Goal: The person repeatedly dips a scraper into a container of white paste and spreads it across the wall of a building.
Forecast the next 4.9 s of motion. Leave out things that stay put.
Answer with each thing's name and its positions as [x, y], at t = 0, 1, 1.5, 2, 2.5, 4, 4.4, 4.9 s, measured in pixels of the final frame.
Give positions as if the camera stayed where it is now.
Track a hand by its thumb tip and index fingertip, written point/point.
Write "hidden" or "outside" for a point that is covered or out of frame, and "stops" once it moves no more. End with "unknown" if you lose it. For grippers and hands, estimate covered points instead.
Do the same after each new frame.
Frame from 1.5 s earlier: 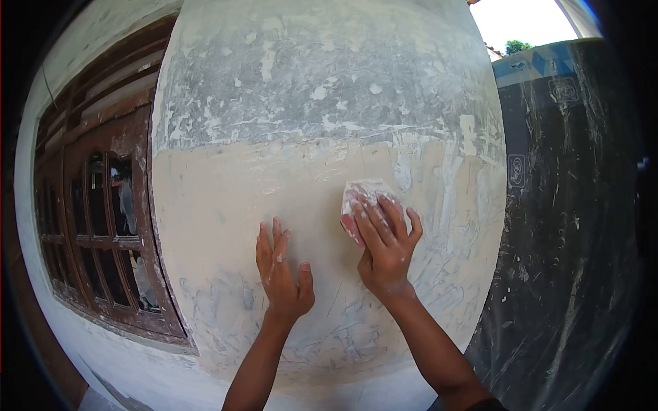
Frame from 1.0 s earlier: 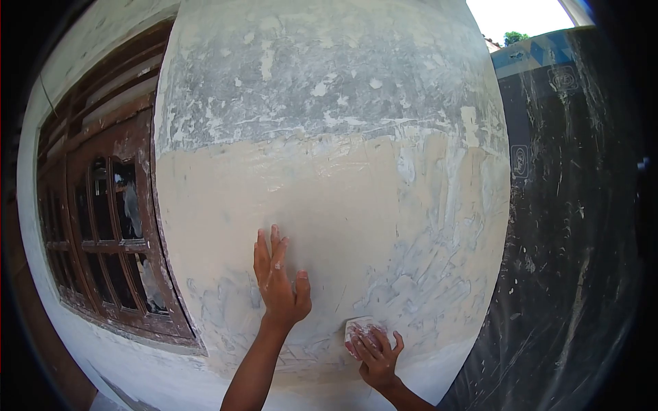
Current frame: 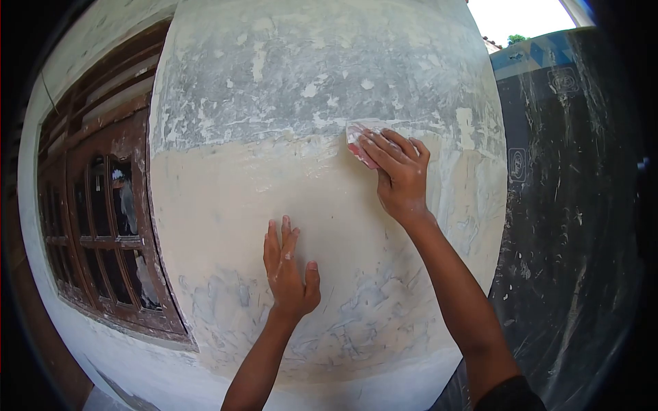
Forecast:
pink paste-covered scraper: [367, 145] [400, 215] [402, 162] [393, 340] [388, 177] [344, 155] [334, 338] [338, 266]
left hand: [310, 259]/[296, 229] [348, 252]/[338, 218] [333, 251]/[322, 218] [313, 259]/[298, 230] [328, 261]/[315, 232] [264, 265]/[255, 238] [250, 273]/[244, 246] [262, 276]/[255, 247]
right hand: [383, 162]/[363, 141] [403, 239]/[391, 217] [414, 182]/[398, 158] [402, 349]/[387, 341] [397, 197]/[382, 175] [360, 175]/[339, 152] [344, 356]/[327, 347] [348, 288]/[328, 272]

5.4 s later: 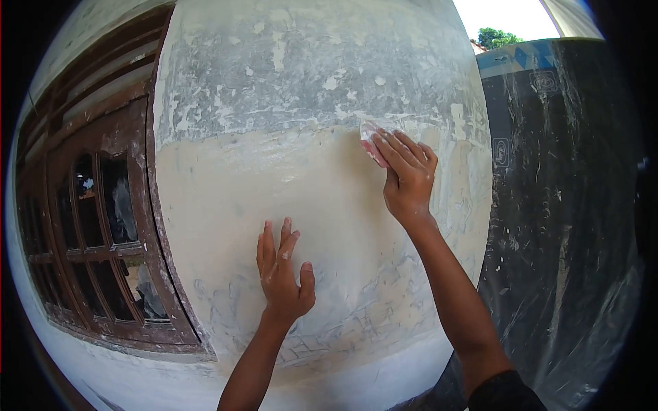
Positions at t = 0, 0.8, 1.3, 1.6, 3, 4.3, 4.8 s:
pink paste-covered scraper: [376, 145] [334, 165] [337, 362] [376, 152] [420, 373] outside outside
left hand: [304, 262]/[296, 233] [283, 271]/[273, 243] [274, 280]/[263, 252] [296, 276]/[287, 248] [403, 359]/[383, 342] outside outside
right hand: [394, 165]/[376, 139] [355, 183]/[331, 160] [346, 370]/[330, 361] [394, 168]/[377, 149] [426, 378]/[422, 371] outside outside

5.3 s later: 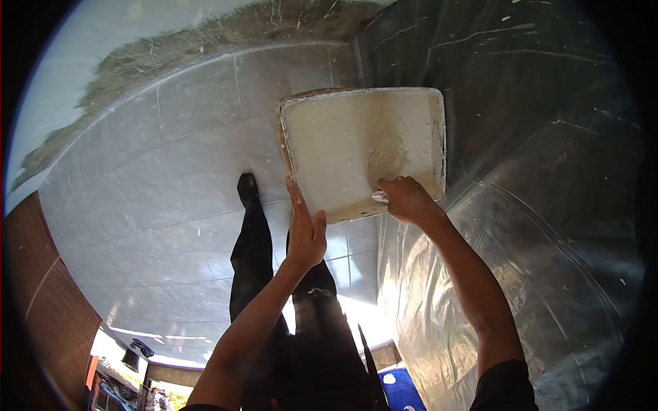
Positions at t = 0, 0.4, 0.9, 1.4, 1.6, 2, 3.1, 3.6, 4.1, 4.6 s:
pink paste-covered scraper: [380, 196] [375, 203] [373, 206] [352, 198] [348, 206] [348, 208] hidden hidden hidden hidden
right hand: [392, 199]/[383, 192] [385, 203]/[378, 198] [383, 204]/[376, 199] [359, 194]/[349, 190] [357, 204]/[344, 202] [358, 204]/[344, 202] unknown

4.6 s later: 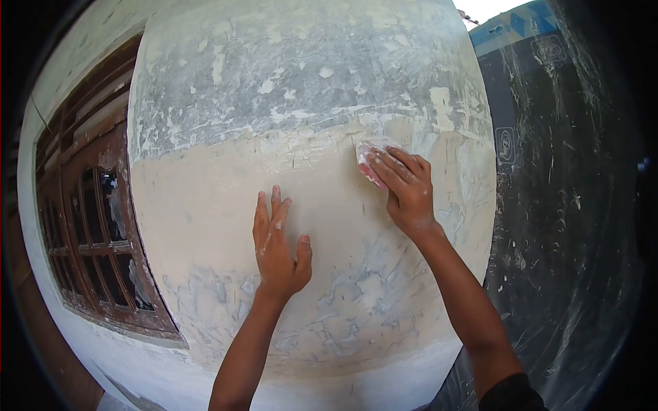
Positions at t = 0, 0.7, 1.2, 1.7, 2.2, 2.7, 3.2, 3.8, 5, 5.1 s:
pink paste-covered scraper: [376, 161] [357, 143] [382, 251] [373, 219] [353, 139] [381, 268] [399, 231] [377, 159] [403, 174] [394, 159]
left hand: [301, 234]/[287, 199] [306, 237]/[296, 203] [291, 243]/[281, 210] [300, 241]/[284, 210] [302, 240]/[283, 206] [293, 244]/[276, 208] [299, 254]/[289, 222] [308, 251]/[294, 219] [298, 250]/[292, 215] [298, 253]/[292, 218]
right hand: [394, 181]/[372, 158] [374, 159]/[352, 135] [391, 268]/[376, 256] [384, 240]/[367, 220] [371, 160]/[349, 135] [392, 286]/[375, 281] [415, 252]/[394, 240] [398, 176]/[372, 161] [411, 200]/[404, 166] [402, 193]/[394, 159]

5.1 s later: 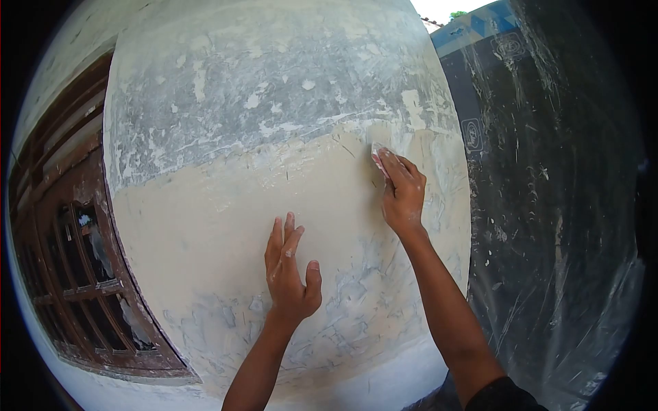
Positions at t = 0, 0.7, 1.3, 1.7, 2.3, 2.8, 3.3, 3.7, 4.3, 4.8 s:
pink paste-covered scraper: [380, 160] [348, 179] [350, 177] [375, 323] [392, 289] [385, 163] [404, 307] [390, 173] [406, 197] [392, 241]
left hand: [310, 260]/[300, 228] [294, 263]/[284, 232] [297, 259]/[283, 230] [294, 260]/[282, 232] [333, 275]/[320, 247] [336, 280]/[322, 252] [328, 284]/[318, 257] [341, 285]/[330, 259] [336, 284]/[321, 257] [344, 308]/[332, 282]
right hand: [391, 190]/[381, 160] [355, 205]/[340, 174] [361, 198]/[342, 175] [385, 329]/[373, 325] [399, 304]/[388, 298] [397, 180]/[383, 162] [408, 320]/[398, 317] [403, 193]/[390, 178] [418, 214]/[405, 200] [401, 259]/[387, 247]

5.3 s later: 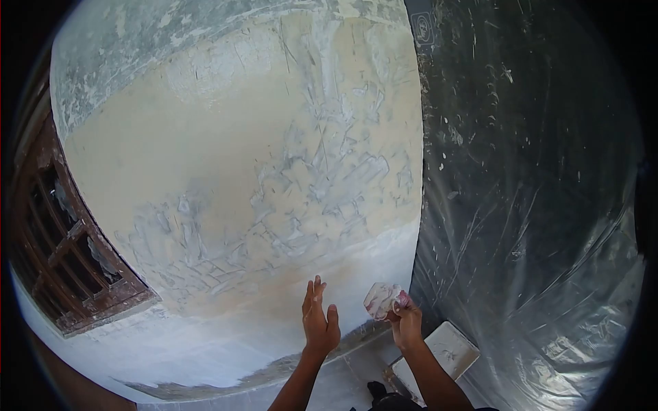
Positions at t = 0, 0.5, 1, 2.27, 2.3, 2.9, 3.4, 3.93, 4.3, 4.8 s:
pink paste-covered scraper: [386, 301] [423, 395] [452, 389] [448, 402] [448, 401] [455, 365] [442, 383] [437, 386] stops
left hand: [331, 304]/[324, 284] [391, 384]/[385, 371] [415, 398]/[408, 382] [420, 398]/[407, 386] stops
right hand: [394, 307]/[392, 292] [431, 398]/[432, 387] [456, 391]/[456, 383] [449, 406]/[445, 404] [449, 406]/[445, 404] [462, 361]/[455, 362] [452, 380]/[449, 379] [445, 381]/[438, 382] stops

